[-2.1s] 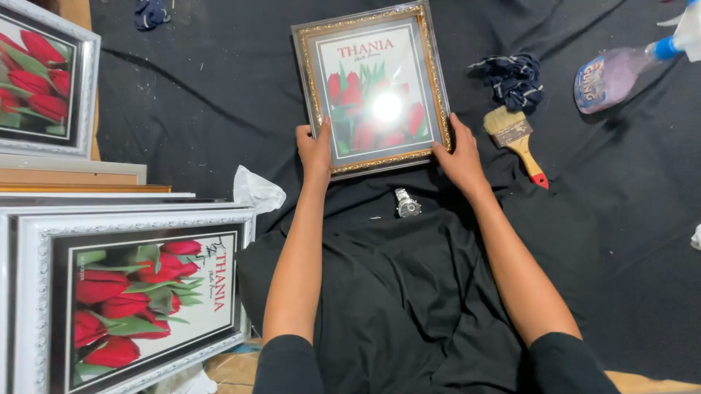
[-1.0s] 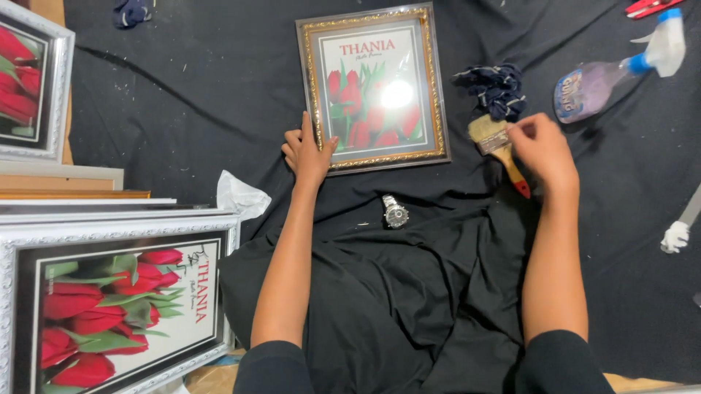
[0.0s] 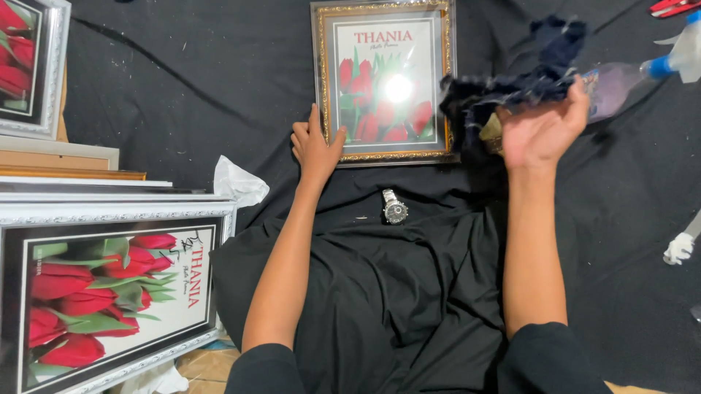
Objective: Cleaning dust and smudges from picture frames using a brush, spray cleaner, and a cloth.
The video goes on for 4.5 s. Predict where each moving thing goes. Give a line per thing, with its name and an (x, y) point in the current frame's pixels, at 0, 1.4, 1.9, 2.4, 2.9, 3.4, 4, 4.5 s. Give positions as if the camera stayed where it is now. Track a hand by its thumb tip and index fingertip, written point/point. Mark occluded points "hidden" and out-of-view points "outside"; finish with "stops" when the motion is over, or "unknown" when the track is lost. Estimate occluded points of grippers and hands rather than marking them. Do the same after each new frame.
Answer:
crumpled navy cleaning cloth: (520, 85) (508, 85) (502, 58) stops
paintbrush with red-tipped yellow handle: (493, 136) (493, 136) (493, 136) (493, 136) (530, 89) (483, 76) (409, 113) (369, 135)
left hand: (343, 131)/(313, 107) (327, 125)/(311, 111) (316, 137)/(312, 118) (308, 151)/(300, 131) (302, 142)/(301, 132) (298, 142)/(298, 131) (297, 142)/(298, 136) (293, 139)/(295, 136)
right hand: (576, 83)/(560, 73) (513, 91)/(526, 67) (511, 122)/(532, 125) (522, 157)/(534, 175) (529, 152)/(524, 129) (455, 106)/(452, 102) (393, 143)/(389, 142) (353, 163)/(351, 159)

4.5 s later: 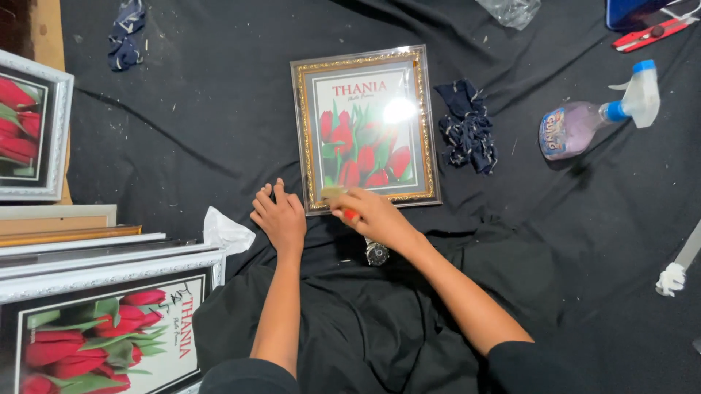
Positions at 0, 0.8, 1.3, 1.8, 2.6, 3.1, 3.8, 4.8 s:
paintbrush with red-tipped yellow handle: (340, 204) (439, 136) (442, 121) (436, 129) (326, 195) (350, 170) (370, 168) (326, 192)
right hand: (336, 215)/(335, 211) (438, 133)/(436, 129) (437, 130)/(441, 127) (434, 128)/(434, 126) (329, 203)/(323, 199) (354, 183)/(348, 179) (367, 157)/(375, 166) (335, 203)/(326, 200)

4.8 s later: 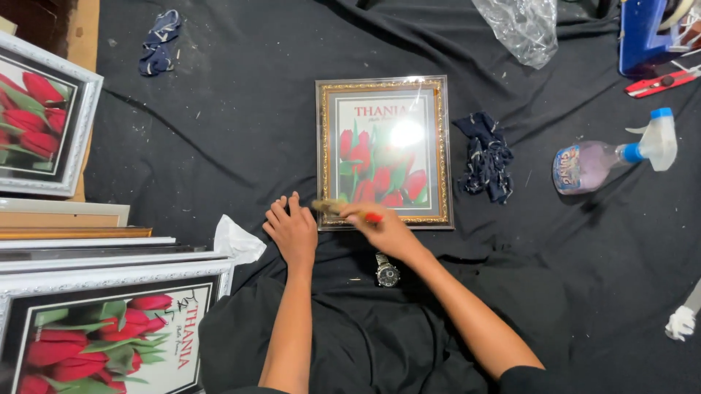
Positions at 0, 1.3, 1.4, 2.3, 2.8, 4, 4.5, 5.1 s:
paintbrush with red-tipped yellow handle: (344, 210) (458, 162) (440, 188) (422, 187) (353, 194) (452, 70) (416, 244) (344, 108)
left hand: (296, 204)/(297, 203) (294, 205)/(299, 207) (294, 205)/(298, 206) (292, 202)/(297, 206) (293, 203)/(293, 195) (321, 184)/(321, 172) (328, 183)/(326, 172) (319, 184)/(322, 169)
right hand: (352, 221)/(343, 217) (455, 162)/(451, 157) (447, 199)/(439, 193) (416, 188)/(424, 194) (367, 206)/(351, 191) (458, 57)/(458, 57) (416, 249)/(414, 246) (342, 128)/(338, 120)

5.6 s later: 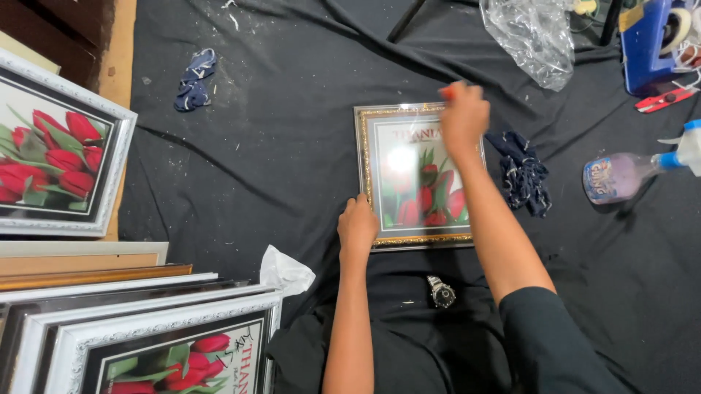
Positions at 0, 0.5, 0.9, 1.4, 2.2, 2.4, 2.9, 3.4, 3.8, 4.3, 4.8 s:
paintbrush with red-tipped yellow handle: (451, 96) (481, 113) (351, 166) (434, 191) (389, 253) (490, 241) (454, 188) (474, 181) (430, 257) (425, 100) (379, 115)
left hand: (364, 215)/(362, 200) (361, 214)/(358, 198) (368, 218)/(360, 208) (364, 212)/(364, 202) (361, 189)/(359, 191) (365, 188)/(359, 192) (367, 190)/(358, 192) (367, 190)/(362, 191) (354, 188)/(354, 186) (347, 182)/(351, 182) (358, 180)/(357, 181)
right hand: (452, 104)/(452, 99) (483, 113)/(481, 112) (346, 168)/(346, 167) (425, 204)/(421, 201) (389, 264)/(386, 261) (489, 238)/(492, 240) (454, 182)/(458, 185) (481, 199)/(468, 180) (432, 266)/(424, 261) (423, 95)/(429, 94) (372, 112)/(372, 111)

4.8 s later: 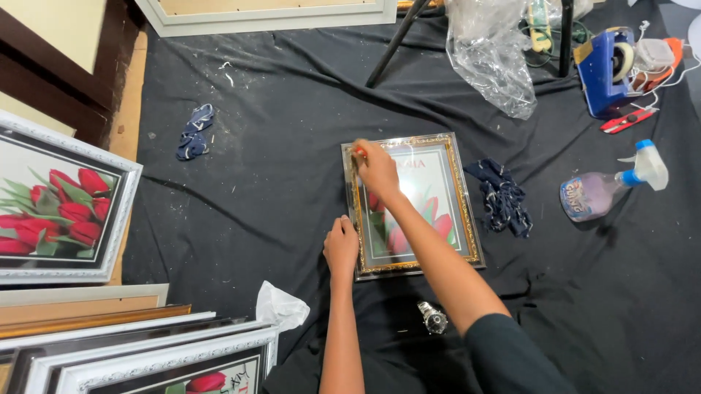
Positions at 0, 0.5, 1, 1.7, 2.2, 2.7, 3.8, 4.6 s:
paintbrush with red-tipped yellow handle: (359, 156) (479, 205) (445, 266) (408, 279) (466, 252) (517, 248) (518, 266) (518, 266)
left hand: (345, 219)/(345, 219) (345, 224)/(352, 222) (347, 228)/(353, 227) (346, 228)/(351, 227) (352, 230)/(347, 230) (352, 233)/(346, 233) (352, 238)/(347, 237) (357, 240)/(348, 236)
right hand: (354, 155)/(353, 153) (475, 214)/(472, 208) (437, 263)/(437, 263) (403, 280)/(399, 279) (464, 271)/(453, 259) (505, 247)/(505, 227) (535, 221)/(548, 217) (578, 190)/(606, 171)

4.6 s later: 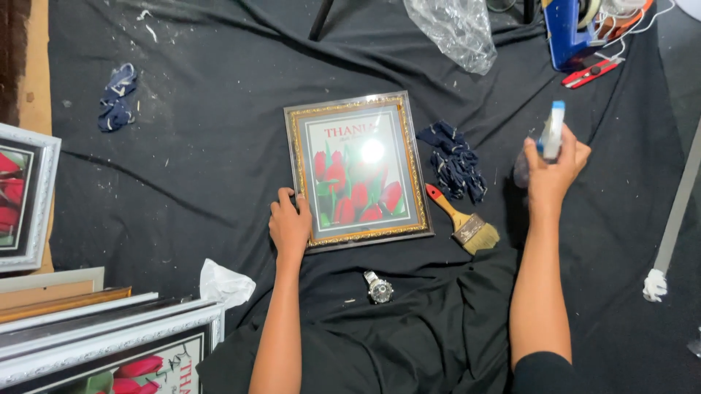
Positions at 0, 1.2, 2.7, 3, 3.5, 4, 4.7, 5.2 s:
crumpled navy cleaning cloth: (455, 162) (455, 162) (455, 162) (455, 162) (455, 162) (443, 168) (348, 190) (355, 176)
spray bottle of purple cleaner: (542, 151) (445, 215) (531, 159) (529, 161) stops
right hand: (529, 145)/(558, 124) (414, 202)/(421, 215) (543, 134)/(548, 135) (528, 145)/(539, 147) (449, 186)/(454, 171) (453, 160)/(449, 146) (352, 226)/(360, 220) (352, 217)/(350, 192)

